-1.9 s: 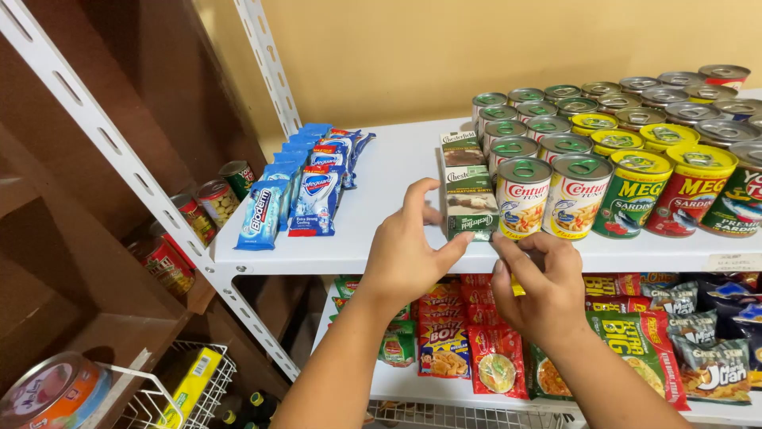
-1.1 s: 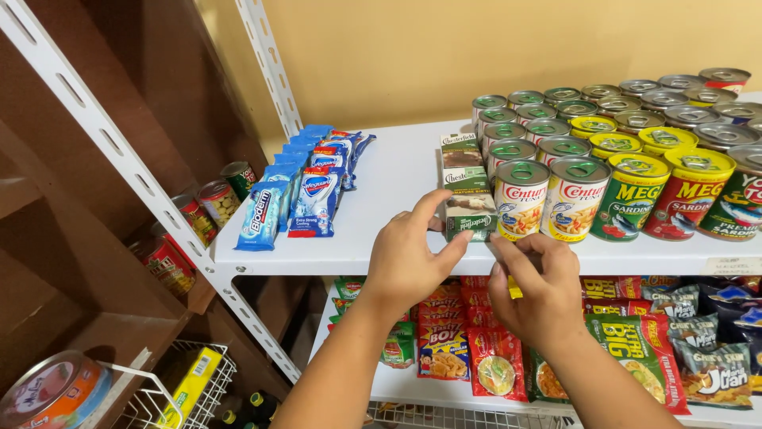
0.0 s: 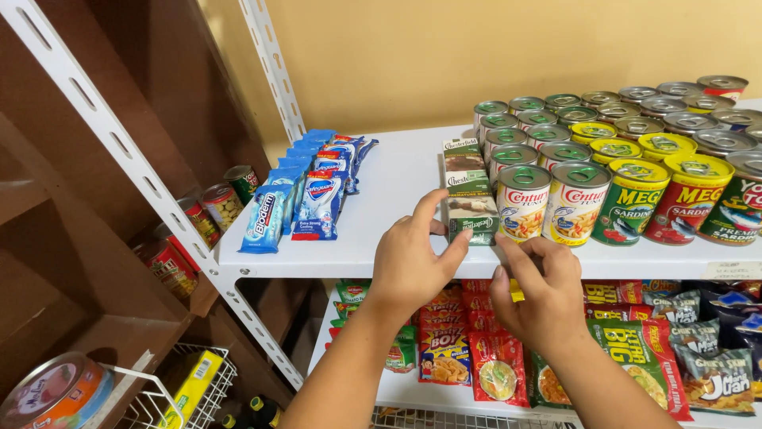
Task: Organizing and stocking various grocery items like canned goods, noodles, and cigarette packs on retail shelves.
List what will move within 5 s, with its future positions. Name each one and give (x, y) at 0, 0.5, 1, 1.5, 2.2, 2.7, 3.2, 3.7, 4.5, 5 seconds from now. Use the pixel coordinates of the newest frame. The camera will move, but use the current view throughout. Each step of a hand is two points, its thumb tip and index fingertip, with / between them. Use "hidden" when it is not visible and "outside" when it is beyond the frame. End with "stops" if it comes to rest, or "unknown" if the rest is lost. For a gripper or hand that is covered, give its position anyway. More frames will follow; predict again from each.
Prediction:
green and white Chesterfield cigarette pack: (470, 200) (457, 220) stops
left hand: (467, 235)/(441, 192) (447, 243)/(429, 211) (451, 279)/(440, 252) outside/(370, 428) outside outside outside outside outside outside
right hand: (502, 272)/(500, 238) (505, 275)/(510, 244) (518, 294)/(519, 272) outside/(417, 415) outside outside outside outside outside outside

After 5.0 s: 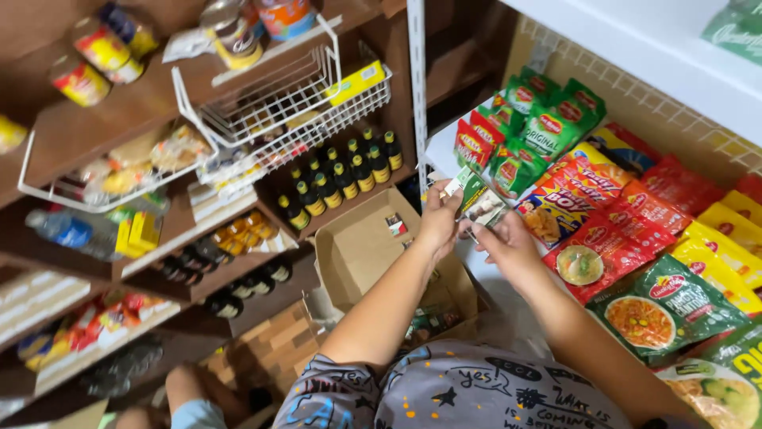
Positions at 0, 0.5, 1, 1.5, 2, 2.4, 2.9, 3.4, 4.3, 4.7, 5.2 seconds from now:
green and white Chesterfield cigarette pack: (477, 203) (492, 194) (563, 151) outside outside outside outside outside outside outside outside
left hand: (460, 190)/(457, 183) (484, 163)/(506, 179) (527, 129)/(543, 81) outside outside outside outside outside outside outside outside
right hand: (484, 224)/(485, 221) (496, 209)/(508, 179) (568, 200)/(585, 166) outside outside outside outside outside outside outside outside

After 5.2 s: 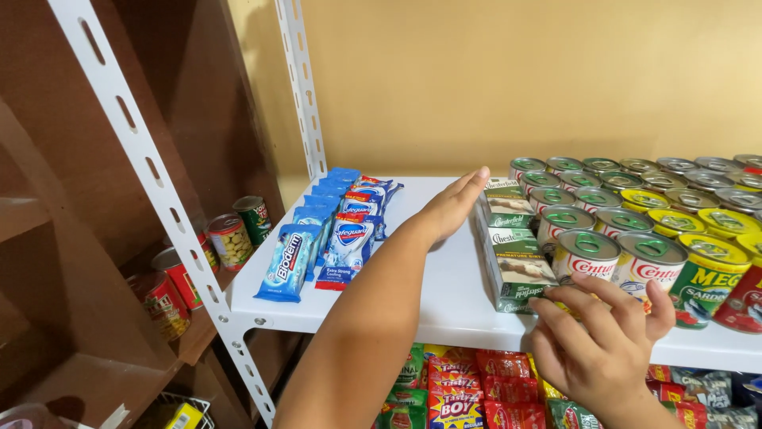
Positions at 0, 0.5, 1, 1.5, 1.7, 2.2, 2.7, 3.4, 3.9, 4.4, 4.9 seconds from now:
left hand: (485, 171)/(484, 171) (511, 218)/(480, 170) (508, 222)/(480, 173) (510, 222)/(483, 171) (509, 222)/(482, 171) (505, 210)/(471, 164) (500, 189)/(466, 156) (492, 184)/(454, 148) (480, 387)/(410, 326) outside outside
right hand: (539, 316)/(538, 304) (538, 320)/(536, 306) (543, 319)/(540, 309) (546, 320)/(540, 308) (546, 320)/(541, 309) (549, 317)/(543, 305) (554, 312)/(548, 301) (543, 326)/(558, 303) (560, 371)/(567, 364) outside outside

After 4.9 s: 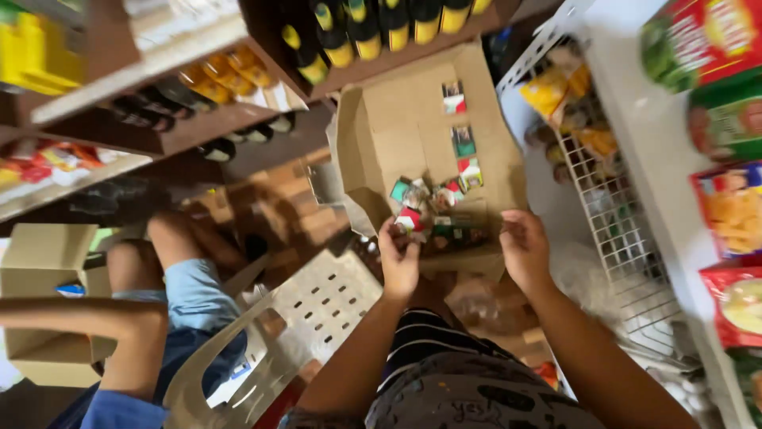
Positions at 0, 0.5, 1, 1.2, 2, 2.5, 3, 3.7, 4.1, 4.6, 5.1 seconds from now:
green and white Chesterfield cigarette pack: (457, 229) (457, 229) (457, 223) (455, 217) (462, 222) (522, 224) (578, 222) (653, 222) (685, 259) outside hidden
left hand: (415, 244)/(394, 221) (405, 201)/(393, 184) (398, 181)/(393, 168) (409, 192)/(412, 174) (454, 225)/(463, 198) (538, 238)/(550, 214) (623, 213)/(610, 214) (692, 204)/(680, 191) (721, 223)/(742, 243) unknown
right hand: (504, 234)/(508, 219) (462, 221)/(464, 213) (463, 209)/(463, 205) (462, 211)/(462, 202) (479, 219)/(470, 206) (540, 245)/(550, 213) (636, 238)/(606, 234) (683, 286)/(742, 274) (741, 324)/outside unknown

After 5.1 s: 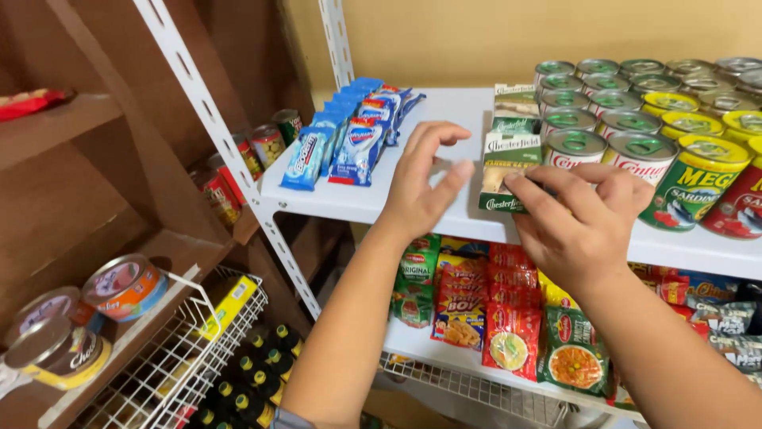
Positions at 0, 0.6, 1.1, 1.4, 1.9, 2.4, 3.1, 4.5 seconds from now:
green and white Chesterfield cigarette pack: (510, 170) (509, 170) (515, 161) stops
left hand: (464, 158)/(464, 135) (497, 199)/(468, 175) (494, 193)/(476, 183) (486, 179)/(477, 174) (484, 178)/(475, 174) (484, 177)/(474, 174) (487, 176)/(488, 150) (410, 311)/(403, 297)
right hand: (523, 205)/(512, 181) (534, 222)/(538, 209) (530, 220)/(526, 201) (529, 215)/(523, 196) (541, 212)/(532, 191) (540, 209)/(532, 191) (538, 209)/(533, 190) (518, 297)/(514, 298)

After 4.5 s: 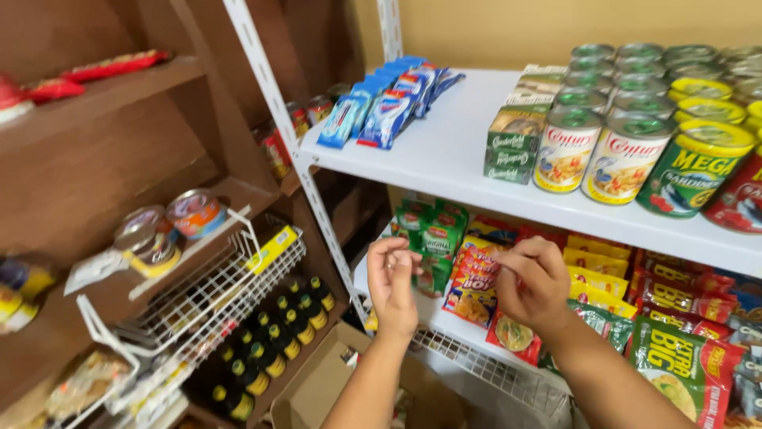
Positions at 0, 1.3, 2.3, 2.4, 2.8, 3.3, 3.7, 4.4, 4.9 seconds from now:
green and white Chesterfield cigarette pack: hidden outside outside outside (350, 415) (426, 401) (479, 399) (521, 390) (471, 304)
left hand: (408, 258)/(404, 245) outside outside outside (330, 418)/(341, 404) (399, 392)/(412, 383) (475, 397)/(486, 397) (503, 375)/(498, 354) (443, 351)/(453, 263)
right hand: (508, 259)/(500, 256) outside outside/(360, 428) outside/(362, 425) (378, 399)/(370, 399) (453, 373)/(448, 364) (510, 419)/(498, 389) outside/(551, 375) (494, 345)/(520, 273)

